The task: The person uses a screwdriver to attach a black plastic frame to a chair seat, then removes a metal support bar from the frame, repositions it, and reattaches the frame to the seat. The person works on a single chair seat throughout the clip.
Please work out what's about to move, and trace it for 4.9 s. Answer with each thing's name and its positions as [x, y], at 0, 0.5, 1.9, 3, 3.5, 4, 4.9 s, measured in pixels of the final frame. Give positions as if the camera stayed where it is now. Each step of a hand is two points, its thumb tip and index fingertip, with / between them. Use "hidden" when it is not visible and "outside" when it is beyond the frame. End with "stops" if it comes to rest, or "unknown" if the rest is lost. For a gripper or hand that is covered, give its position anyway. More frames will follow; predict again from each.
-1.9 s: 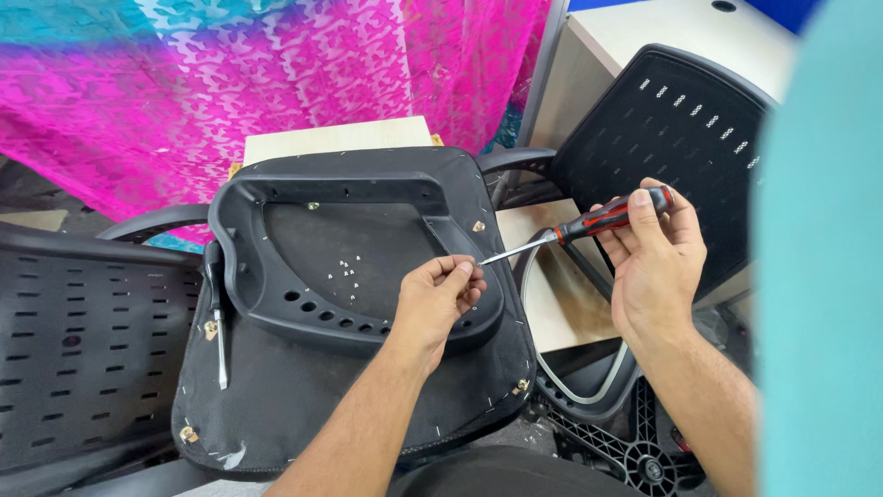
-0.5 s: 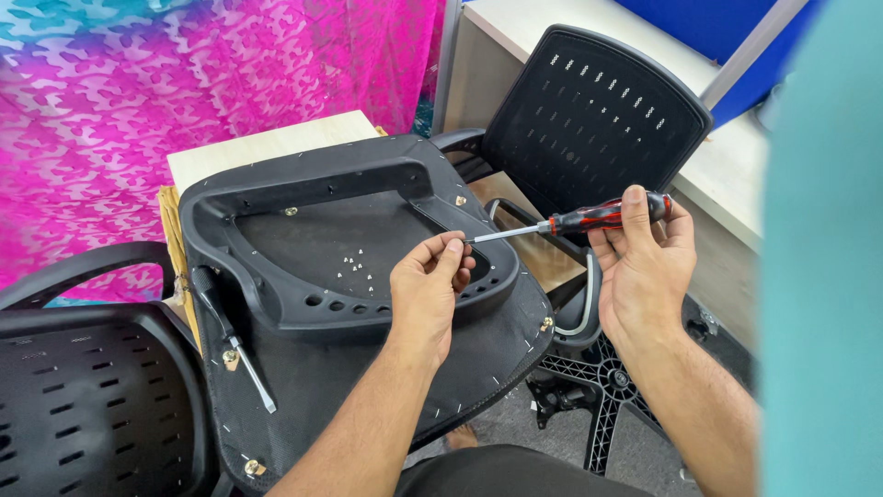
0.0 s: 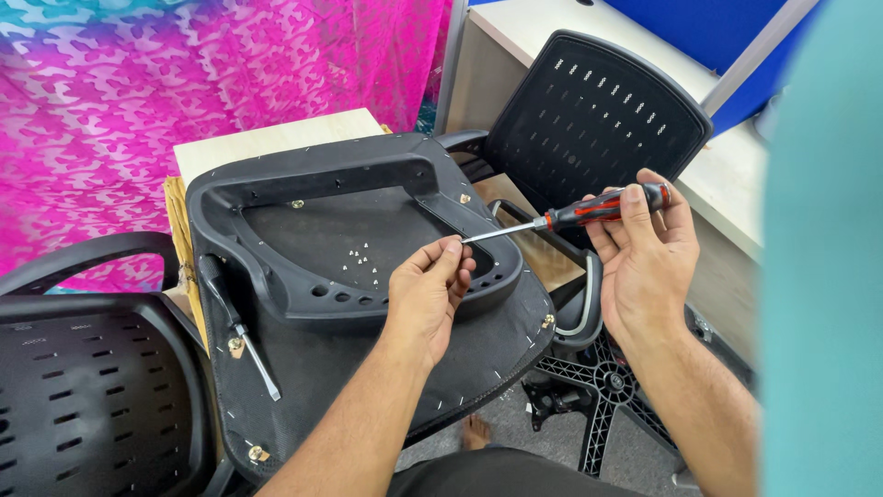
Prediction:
red and black screwdriver: [574, 214] [596, 147] [587, 127] [564, 131] [552, 132] [561, 119] [551, 123]
small dark screw: [462, 242] [487, 204] [487, 189] [471, 196] [462, 198] [468, 171] [468, 195]
left hand: [456, 240]/[463, 242] [476, 207]/[483, 209] [470, 181]/[488, 189] [456, 200]/[458, 196] [457, 199]/[456, 199] [462, 172]/[461, 170] [462, 199]/[466, 192]
right hand: [635, 193]/[642, 180] [638, 127]/[664, 71] [596, 116]/[644, 60] [579, 118]/[620, 67] [562, 116]/[605, 64] [570, 110]/[632, 57] [550, 130]/[606, 59]

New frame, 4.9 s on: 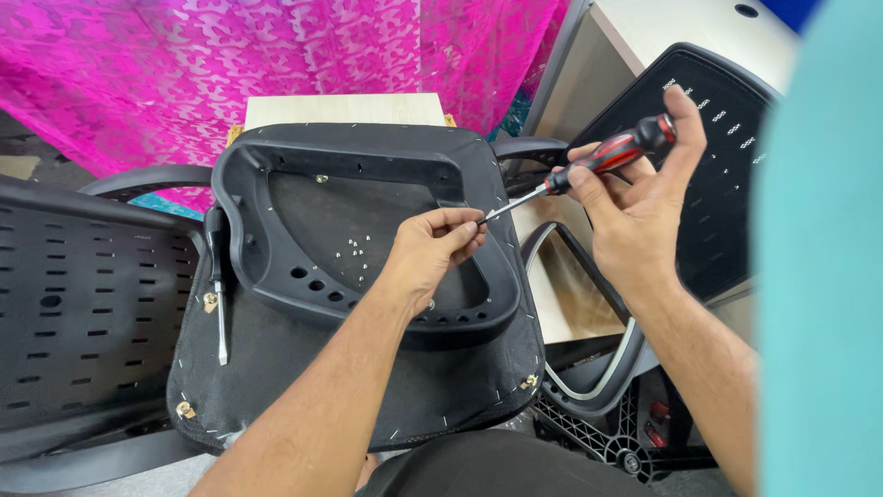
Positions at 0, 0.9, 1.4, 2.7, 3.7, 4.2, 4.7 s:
red and black screwdriver: [582, 168] [493, 182] [484, 186] [555, 179] [659, 211] [643, 226] [630, 277]
black plastic armrest frame: [359, 163] [359, 163] [358, 164] [358, 167] [348, 103] [370, 147] [363, 148]
small dark screw: [481, 221] [472, 246] hidden [488, 235] [551, 214] [539, 241] hidden
left hand: [473, 223]/[482, 216] [469, 252]/[468, 244] [481, 254]/[480, 266] [454, 253]/[464, 252] [483, 204]/[464, 176] [487, 326]/[477, 282] [498, 325]/[485, 278]
right hand: [580, 176]/[669, 109] [488, 202]/[495, 120] [475, 207]/[475, 125] [563, 183]/[603, 115] [697, 207]/[750, 194] [682, 214]/[732, 199] [618, 230]/[629, 211]

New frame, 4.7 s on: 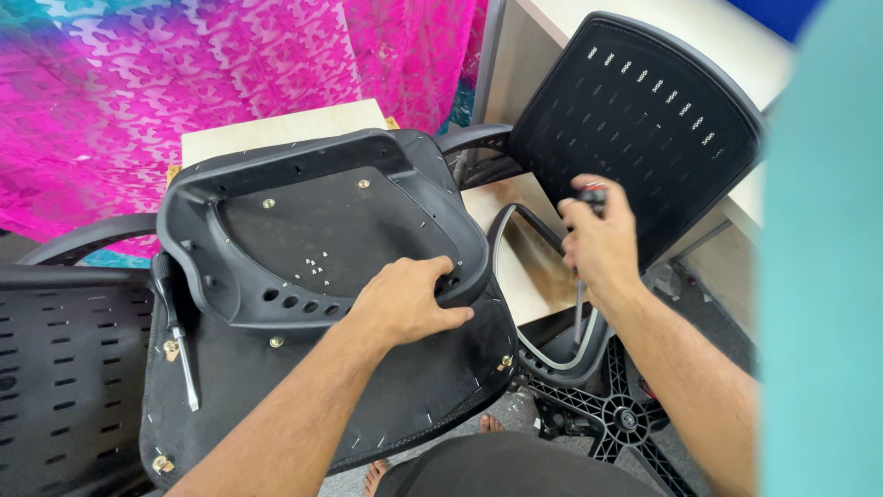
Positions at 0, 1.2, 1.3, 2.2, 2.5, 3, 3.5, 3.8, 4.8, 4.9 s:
red and black screwdriver: [586, 248] [538, 310] [536, 313] [534, 341] [551, 260] [605, 176] [585, 177] [589, 179] [590, 174] [596, 174]
black plastic armrest frame: [292, 164] [319, 156] [318, 156] [314, 174] stops
small dark screw: hidden hidden hidden hidden [554, 349] [506, 237] [488, 240] [489, 240] [485, 211] [494, 209]
left hand: [466, 318]/[448, 274] [408, 229]/[408, 219] [399, 232]/[400, 220] [433, 236]/[436, 232] [457, 236]/[464, 232] [489, 239]/[500, 233] [483, 246]/[489, 239] [481, 243]/[491, 239] [477, 216]/[479, 208] [484, 214]/[487, 206]
right hand: [567, 205]/[575, 185] [493, 247]/[491, 261] [492, 251]/[491, 266] [484, 285]/[492, 299] [541, 205]/[534, 193] [665, 126]/[659, 117] [642, 126]/[635, 123] [647, 127]/[637, 124] [600, 149]/[687, 123] [602, 152]/[691, 127]

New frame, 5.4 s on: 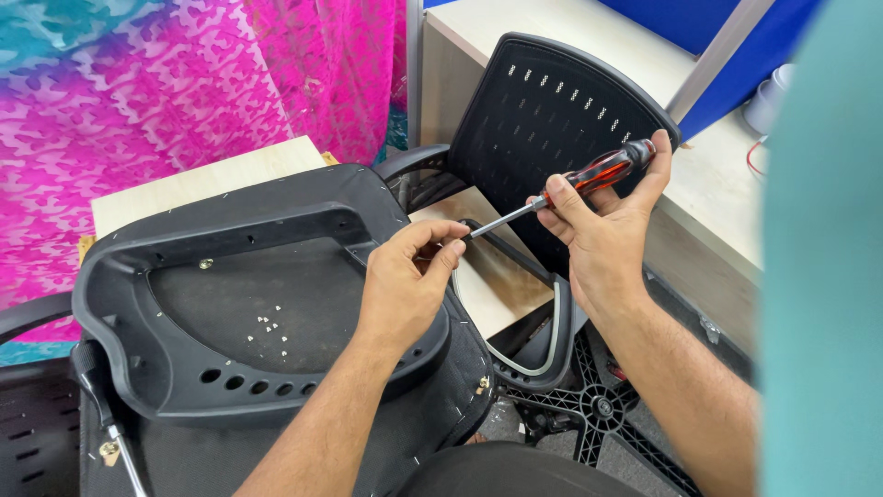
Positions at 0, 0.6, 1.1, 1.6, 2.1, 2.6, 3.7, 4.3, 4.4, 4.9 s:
red and black screwdriver: [571, 186] [554, 161] [565, 165] [578, 170] [576, 180] [516, 178] [417, 211] [391, 175] [386, 178] [374, 206]
small dark screw: [468, 237] [451, 213] [461, 213] [470, 216] [472, 223] [433, 249] [406, 280] [393, 256] [394, 258] [394, 279]
left hand: [461, 245]/[466, 232] [448, 222]/[452, 204] [456, 222]/[458, 203] [466, 226]/[466, 217] [469, 233]/[469, 219] [433, 256]/[430, 249] [407, 285]/[403, 273] [394, 263]/[387, 252] [393, 265]/[388, 254] [393, 287]/[386, 276]
right hand: [558, 182]/[660, 139] [547, 155]/[651, 109] [558, 157]/[662, 117] [563, 169]/[675, 128] [553, 181]/[673, 148] [477, 204]/[516, 143] [401, 236]/[403, 213] [386, 190]/[398, 104] [384, 191]/[389, 107] [372, 224]/[366, 148]

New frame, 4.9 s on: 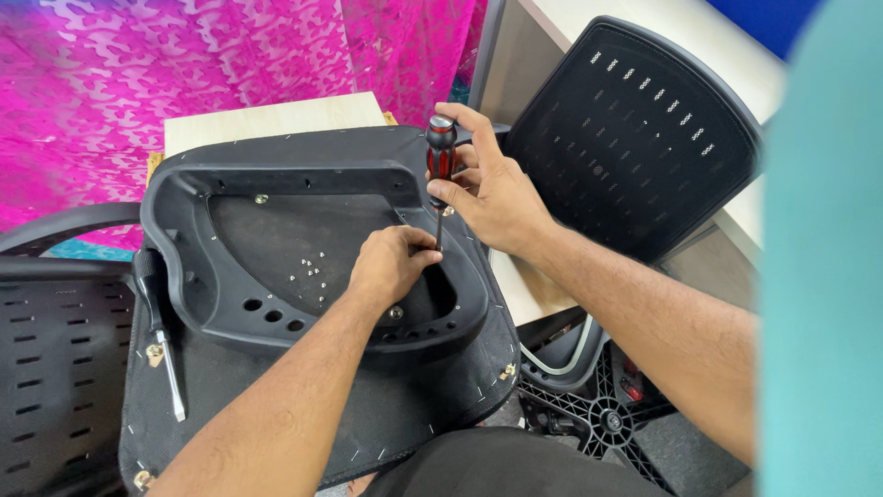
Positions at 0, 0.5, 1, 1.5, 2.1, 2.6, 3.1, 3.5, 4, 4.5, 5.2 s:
red and black screwdriver: [440, 171] [440, 180] [434, 180] [432, 186] [444, 189] [451, 190] [445, 185] [433, 192] [448, 194] [442, 189] [438, 195]
left hand: [437, 258]/[432, 246] [433, 265]/[430, 252] [444, 265]/[442, 269] stops
right hand: [434, 189]/[443, 109] [437, 199]/[441, 113] [434, 190]/[432, 115] [423, 193]/[412, 124] [432, 185]/[419, 128] [428, 182]/[423, 135] [429, 176]/[415, 118] [419, 181]/[395, 117] [420, 176]/[419, 134] [425, 183]/[411, 119] [422, 189]/[409, 134]

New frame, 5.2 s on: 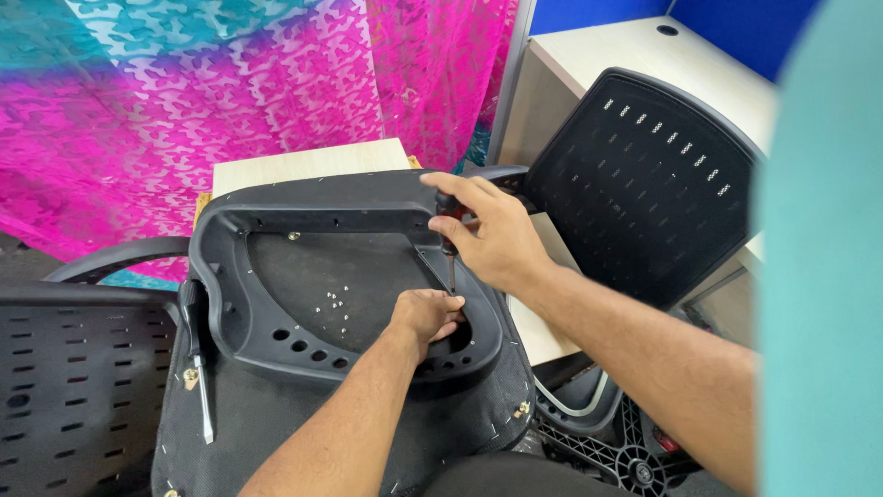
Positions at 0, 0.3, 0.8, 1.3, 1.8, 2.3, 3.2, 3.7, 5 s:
red and black screwdriver: [448, 232] [443, 225] [445, 227] [451, 193] [581, 216] [600, 254] [575, 241] [665, 278] [524, 230]
small dark screw: [453, 291] [449, 290] [451, 292] [480, 283] [510, 273] [514, 301] [472, 262] [562, 268] [432, 267]
left hand: [461, 298]/[460, 300] [460, 297]/[460, 300] [460, 299]/[459, 301] [459, 295]/[461, 298] [431, 282]/[429, 281] [338, 286]/[332, 281] [428, 284]/[431, 282] [387, 274]/[383, 268] [425, 271]/[432, 269]
right hand: [434, 226]/[422, 178] [429, 222]/[422, 176] [433, 231]/[430, 177] [442, 199]/[430, 140] [587, 196]/[627, 149] [620, 235]/[660, 193] [616, 224]/[643, 207] [718, 272]/[744, 270] [562, 204]/[576, 188]

